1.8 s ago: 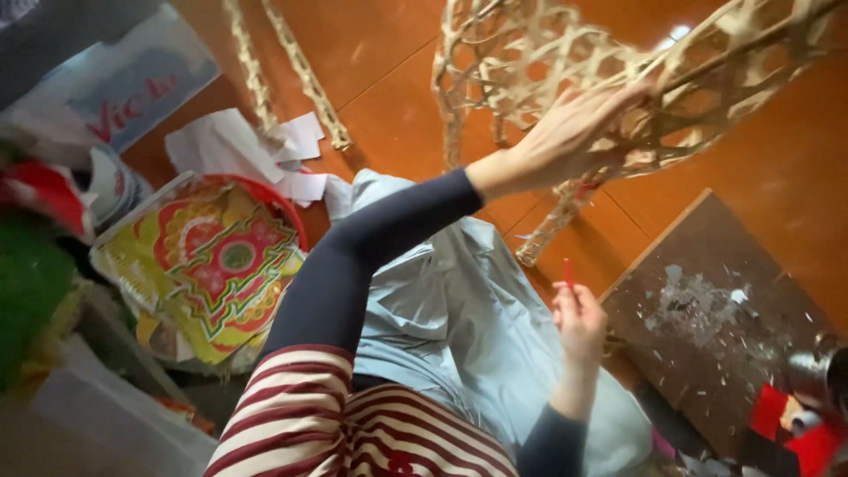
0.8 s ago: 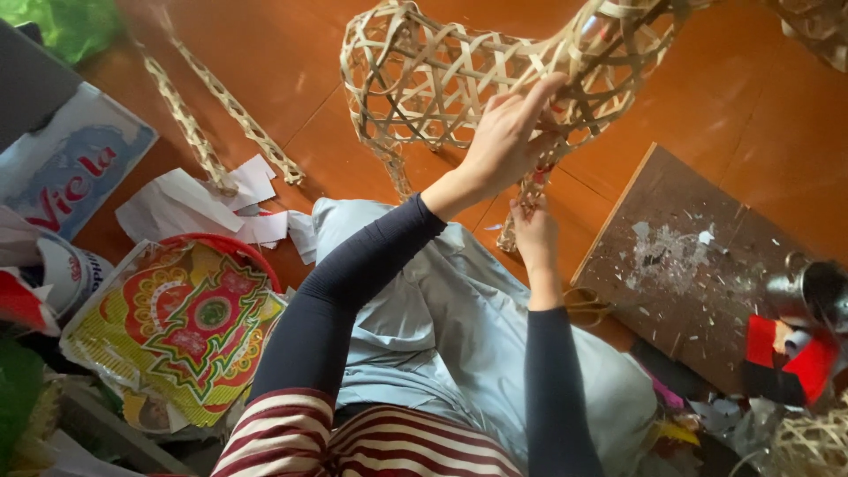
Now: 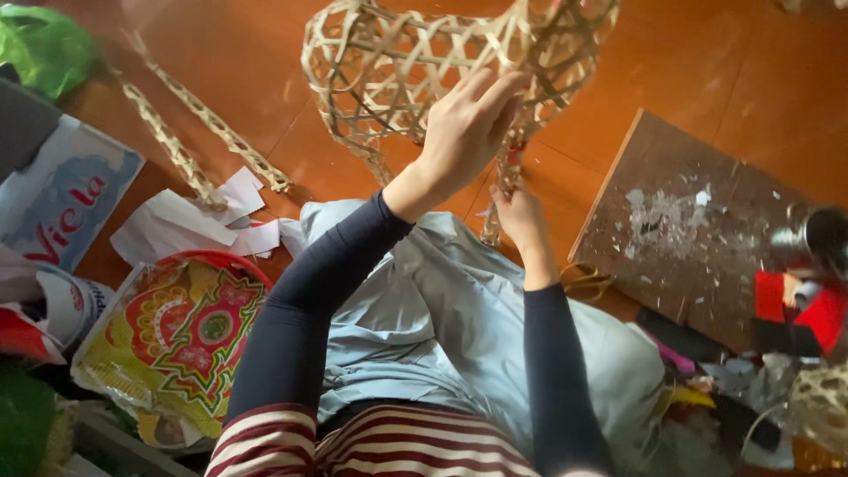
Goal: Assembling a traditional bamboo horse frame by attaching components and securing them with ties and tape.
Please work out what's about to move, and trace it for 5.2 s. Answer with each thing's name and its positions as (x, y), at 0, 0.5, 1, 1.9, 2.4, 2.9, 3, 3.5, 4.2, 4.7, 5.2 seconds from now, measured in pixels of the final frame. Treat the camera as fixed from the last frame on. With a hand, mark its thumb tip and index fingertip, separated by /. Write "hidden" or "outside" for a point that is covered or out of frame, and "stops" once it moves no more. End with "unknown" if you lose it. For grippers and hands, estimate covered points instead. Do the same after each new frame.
woven bamboo horse frame: (444, 73) (439, 91) (433, 96) (457, 51) (454, 53) (438, 56) (432, 57) (438, 67) (446, 72) (455, 72) (466, 54)
red ribbon tie: hidden hidden (576, 153) (575, 87) (522, 160) (520, 157) (519, 157) (528, 170) (565, 86) (559, 96) (529, 107)
left hand: (515, 96)/(520, 74) (543, 95)/(542, 105) (540, 89)/(551, 86) (533, 82)/(538, 71) (535, 85)/(542, 71) (544, 52)/(531, 49) (548, 50)/(531, 51) (532, 73)/(537, 51) (520, 91)/(520, 75) (537, 99)/(543, 91) (551, 105)/(552, 79)
right hand: (493, 187)/(502, 192) (494, 193)/(500, 195) (593, 162)/(583, 153) (569, 64)/(568, 70) (556, 60)/(546, 64) (551, 50)/(541, 78) (552, 50)/(542, 77) (549, 76)/(540, 74) (571, 89)/(570, 83) (566, 87)/(561, 101) (573, 94)/(569, 81)

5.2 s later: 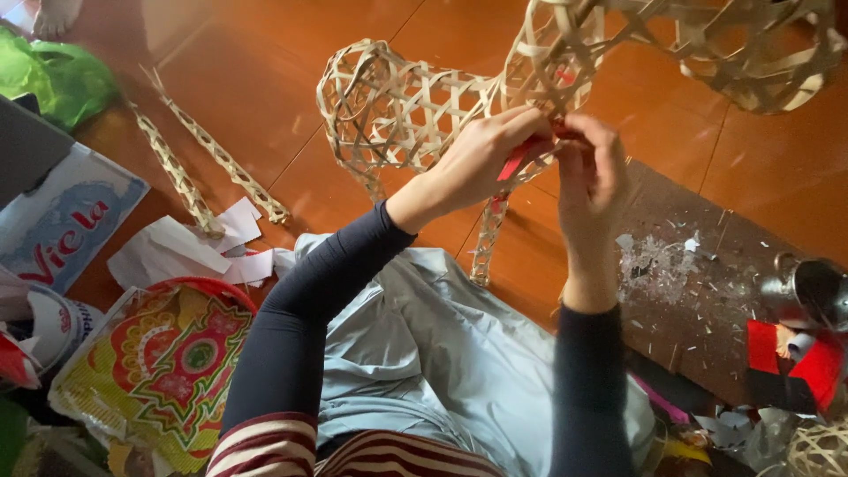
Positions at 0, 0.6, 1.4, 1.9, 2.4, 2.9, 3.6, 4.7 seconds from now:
woven bamboo horse frame: (464, 106) (464, 107) (452, 127) (469, 126) (474, 118) (470, 113) (478, 120) (495, 107)
red ribbon tie: (522, 155) (534, 153) (549, 150) (555, 155) (562, 161) (569, 148) (585, 147) (565, 129)
left hand: (543, 154)/(543, 130) (552, 153)/(562, 144) (525, 163)/(525, 161) (549, 161)/(547, 161) (558, 166)/(554, 156) (552, 162)/(544, 151) (566, 172)/(575, 158) (530, 184)/(531, 172)
right hand: (563, 144)/(559, 133) (549, 138)/(564, 125) (593, 151)/(592, 168) (585, 164)/(583, 178) (563, 174)/(570, 165) (577, 156)/(575, 145) (572, 143)/(574, 139) (591, 114)/(594, 113)

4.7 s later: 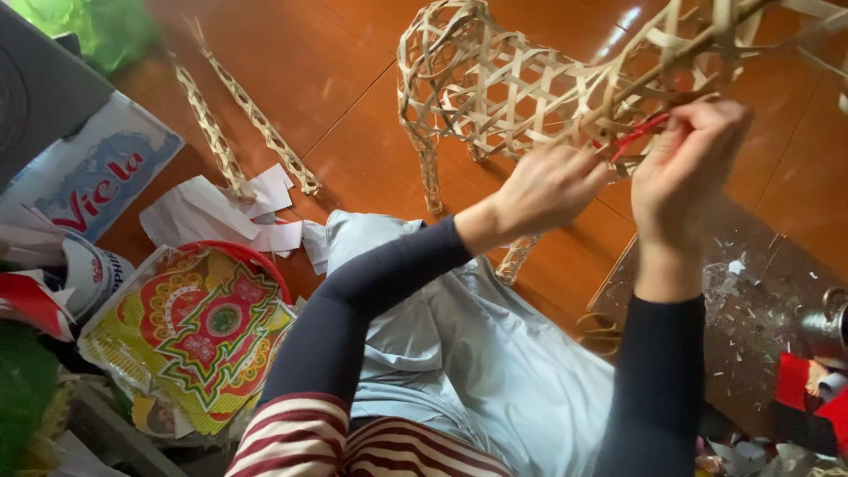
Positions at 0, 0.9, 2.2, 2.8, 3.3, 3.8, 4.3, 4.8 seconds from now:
woven bamboo horse frame: (556, 99) (620, 138) (587, 130) (570, 128) (584, 117) (611, 77) (592, 85) (611, 145)
red ribbon tie: (640, 133) (754, 189) (555, 58) (556, 53) (556, 49) (596, 106) (550, 72) (459, 128)
left hand: (588, 185)/(592, 173) (530, 275)/(526, 262) (459, 189)/(467, 171) (451, 189)/(454, 178) (461, 201)/(451, 181) (489, 190)/(482, 167) (500, 101)/(517, 112) (489, 121)/(506, 120)
right hand: (675, 119)/(679, 118) (600, 191)/(605, 190) (541, 219)/(562, 211) (527, 287)/(527, 289) (532, 248)/(552, 234) (485, 223)/(486, 223) (462, 235)/(478, 215) (548, 261)/(581, 256)

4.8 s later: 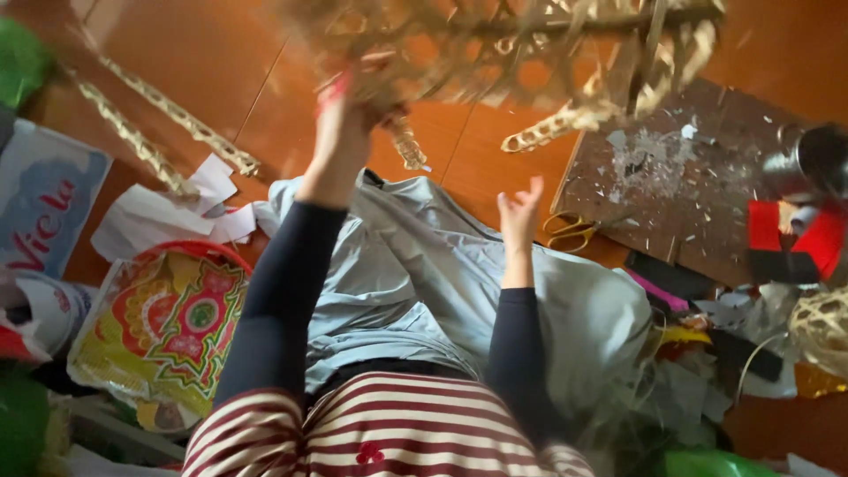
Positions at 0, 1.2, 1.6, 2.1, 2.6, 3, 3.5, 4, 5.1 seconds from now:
woven bamboo horse frame: (517, 53) (385, 158) outside (512, 63) (458, 47) (474, 34) (446, 76) (459, 83) (551, 42)
red ribbon tie: (337, 87) (181, 22) (295, 11) outside outside outside (277, 87) (313, 102) outside
left hand: (366, 69)/(387, 61) (290, 145)/(304, 127) (277, 11)/(321, 21) (344, 4)/(369, 23) (344, 2)/(370, 6) outside/(387, 11) (362, 45)/(379, 39) (389, 70)/(392, 44) (406, 166)/(406, 146)
right hand: (499, 194)/(531, 178) (564, 150)/(577, 122) (537, 173)/(555, 157) (504, 191)/(517, 182) (555, 146)/(553, 146) (527, 172)/(525, 173) (547, 126)/(547, 121) (557, 116)/(561, 106) (533, 169)/(545, 156)

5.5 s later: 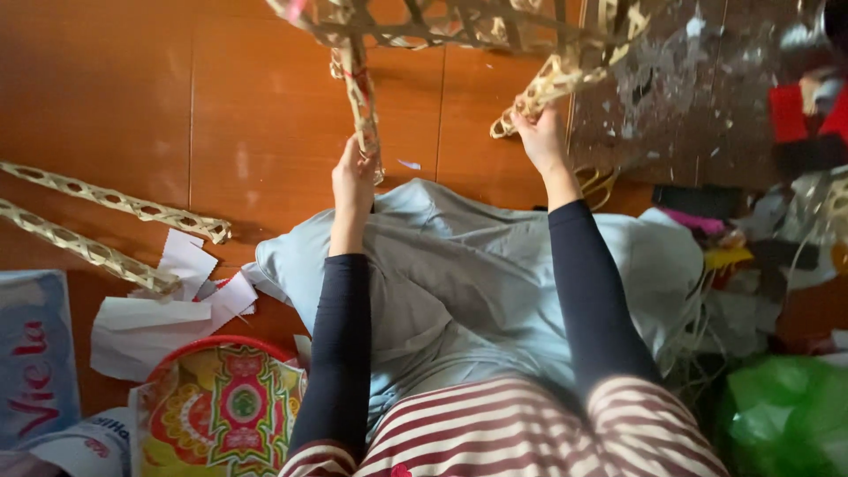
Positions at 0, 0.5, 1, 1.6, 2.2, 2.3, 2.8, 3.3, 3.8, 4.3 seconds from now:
woven bamboo horse frame: (477, 20) (397, 40) (380, 48) (357, 23) (322, 18) (317, 14) outside outside stops
red ribbon tie: (294, 9) (230, 29) (209, 72) (209, 28) (235, 31) (233, 33) (234, 29) (274, 6) stops
bunch of white plastic strings: (692, 338) (692, 338) (692, 338) (692, 338) (692, 338) (692, 338) (692, 338) (692, 338) (692, 338) (626, 325)
left hand: (371, 151)/(371, 136) (297, 67)/(294, 59) (258, 76)/(264, 61) (342, 161)/(341, 142) (377, 178)/(365, 164) (377, 178)/(366, 163) (371, 183)/(350, 164) (433, 252)/(435, 237) (445, 292)/(458, 271) (439, 252)/(456, 243)
right hand: (515, 114)/(519, 104) (504, 130)/(511, 125) (510, 128)/(514, 131) (486, 140)/(505, 129) (500, 135)/(509, 127) (496, 131)/(507, 122) (483, 146)/(522, 118) (464, 195)/(475, 181) (676, 227)/(674, 230) (458, 268)/(452, 269)

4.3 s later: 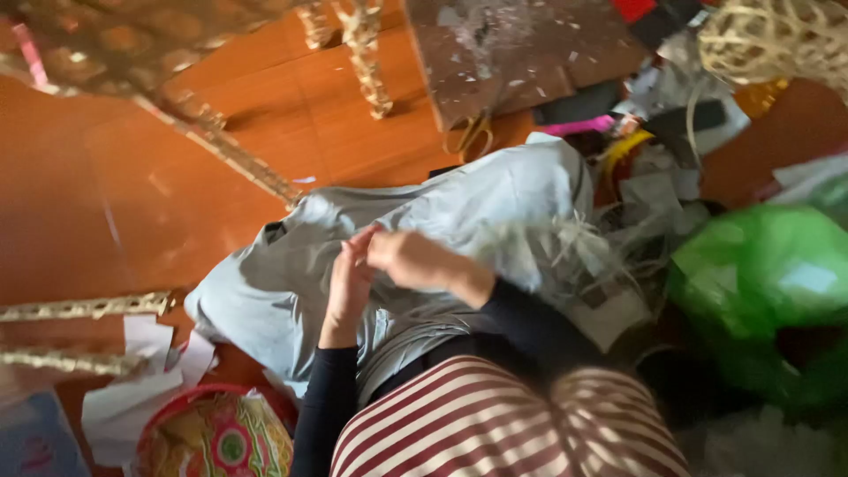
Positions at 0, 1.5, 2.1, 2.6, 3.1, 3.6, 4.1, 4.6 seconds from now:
bunch of white plastic strings: (550, 245) (583, 232) (559, 231) (560, 194) (507, 169) (462, 173) (515, 183) (476, 182)
left hand: (363, 245)/(379, 231) (240, 257)/(243, 252) (271, 258)/(279, 257) (294, 262)/(303, 260) (455, 260)/(437, 255) (465, 226)/(460, 205) (374, 200)/(380, 203) (393, 216)/(397, 212)
right hand: (382, 254)/(376, 256) outside/(846, 189) (584, 226)/(586, 220) (579, 214)/(573, 218) (522, 203)/(521, 200) (484, 198)/(478, 192) (620, 185)/(632, 174) (547, 208)/(545, 195)

